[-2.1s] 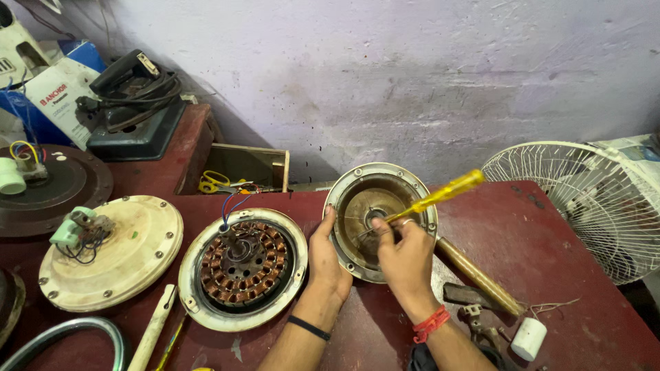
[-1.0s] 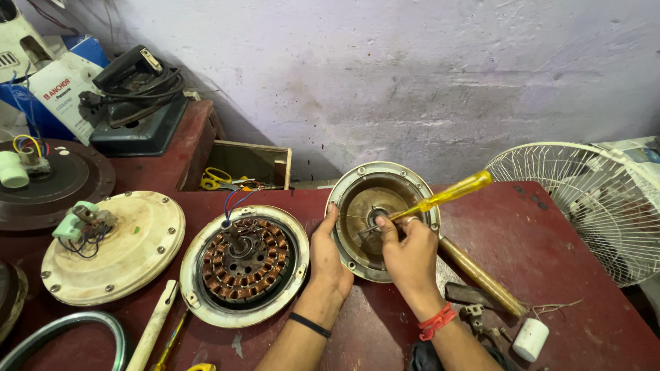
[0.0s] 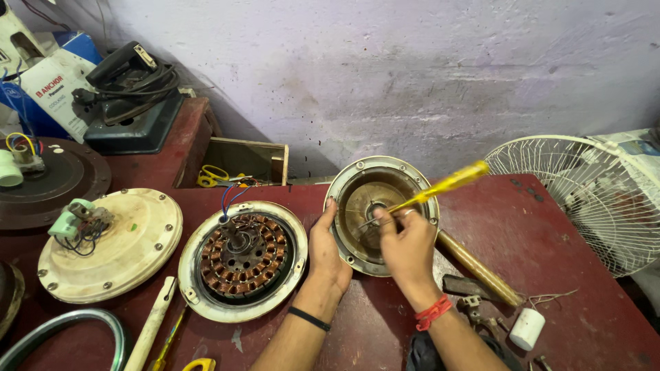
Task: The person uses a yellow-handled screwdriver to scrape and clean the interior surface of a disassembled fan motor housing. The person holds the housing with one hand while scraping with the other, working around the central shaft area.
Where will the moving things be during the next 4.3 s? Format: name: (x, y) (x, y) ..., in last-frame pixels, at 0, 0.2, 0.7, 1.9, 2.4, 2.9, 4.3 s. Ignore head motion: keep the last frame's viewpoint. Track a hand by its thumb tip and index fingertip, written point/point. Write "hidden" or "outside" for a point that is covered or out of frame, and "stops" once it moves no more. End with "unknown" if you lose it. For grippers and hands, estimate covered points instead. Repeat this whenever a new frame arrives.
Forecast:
left hand: (330, 202)/(341, 202) (330, 200)/(354, 195) stops

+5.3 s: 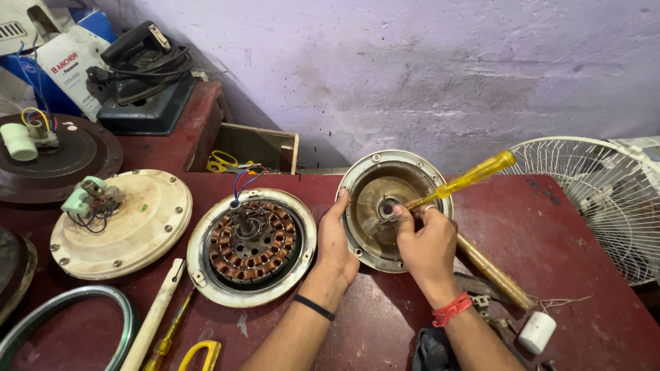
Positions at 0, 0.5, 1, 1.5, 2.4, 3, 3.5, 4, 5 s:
yellow-handled screwdriver: (447, 191) (444, 187) (439, 183) (439, 182) (426, 186) (442, 186) stops

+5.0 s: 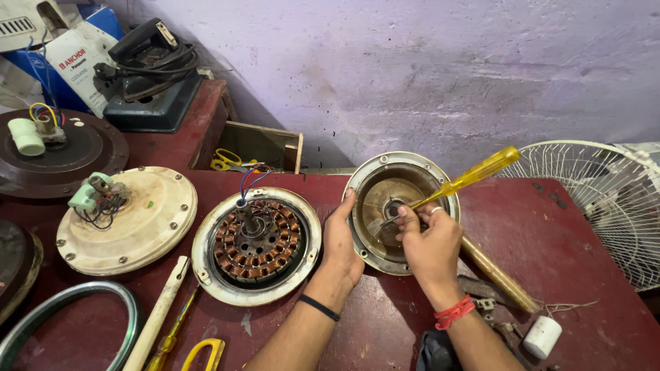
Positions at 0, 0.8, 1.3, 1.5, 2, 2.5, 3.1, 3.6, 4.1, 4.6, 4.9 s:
yellow-handled screwdriver: (452, 188) (434, 190) (441, 188) (438, 188) (444, 188) (446, 189) (453, 192) (452, 193) (449, 190) (445, 189) (436, 190)
right hand: (401, 208)/(401, 213) (391, 213)/(394, 216) (396, 210)/(395, 208) (394, 213)/(394, 213) (391, 210)/(395, 211) (393, 209)/(398, 209) (398, 208)/(403, 207) (396, 209)/(400, 208) (396, 208)/(400, 209) (394, 210)/(395, 210) (389, 215)/(393, 212)

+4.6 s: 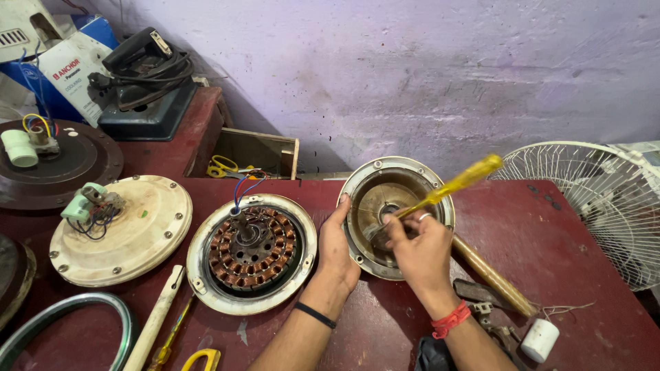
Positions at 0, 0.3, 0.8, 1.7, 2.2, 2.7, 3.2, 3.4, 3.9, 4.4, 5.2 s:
yellow-handled screwdriver: (437, 195) (428, 196) (427, 196) (446, 200) (424, 255) (430, 251) (427, 254) (426, 250) (429, 256) (425, 253) (424, 265)
empty round fan motor housing: (395, 217) (394, 219) (393, 219) (391, 218) (383, 212) (377, 211) (380, 211) (381, 212) (381, 213) (384, 213) (386, 218)
left hand: (344, 199)/(366, 199) (343, 195)/(370, 194) (342, 196)/(370, 195) (341, 198)/(367, 196) (335, 204)/(352, 203) (335, 201)/(353, 195) (333, 202)/(351, 194) (336, 202)/(353, 196) (337, 201)/(353, 195) (338, 204)/(355, 198) (339, 202)/(360, 197)
right hand: (387, 217)/(389, 217) (382, 221)/(387, 219) (380, 220)/(385, 220) (390, 215)/(393, 217) (380, 228)/(383, 221) (382, 233)/(382, 234) (380, 231)/(382, 231) (379, 226)/(382, 226) (381, 230)/(386, 233) (377, 223)/(378, 225) (376, 237)/(380, 237)

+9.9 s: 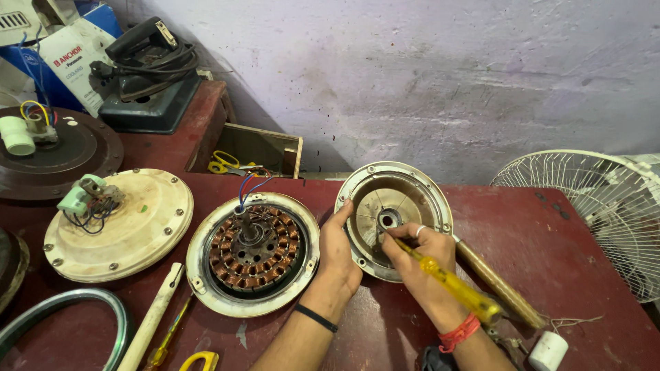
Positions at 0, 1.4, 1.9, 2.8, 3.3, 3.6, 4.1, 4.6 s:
right hand: (385, 236)/(387, 233) (374, 243)/(377, 235) (373, 244)/(375, 237) (382, 234)/(386, 232) (380, 235)/(383, 231) (375, 247)/(378, 241) stops

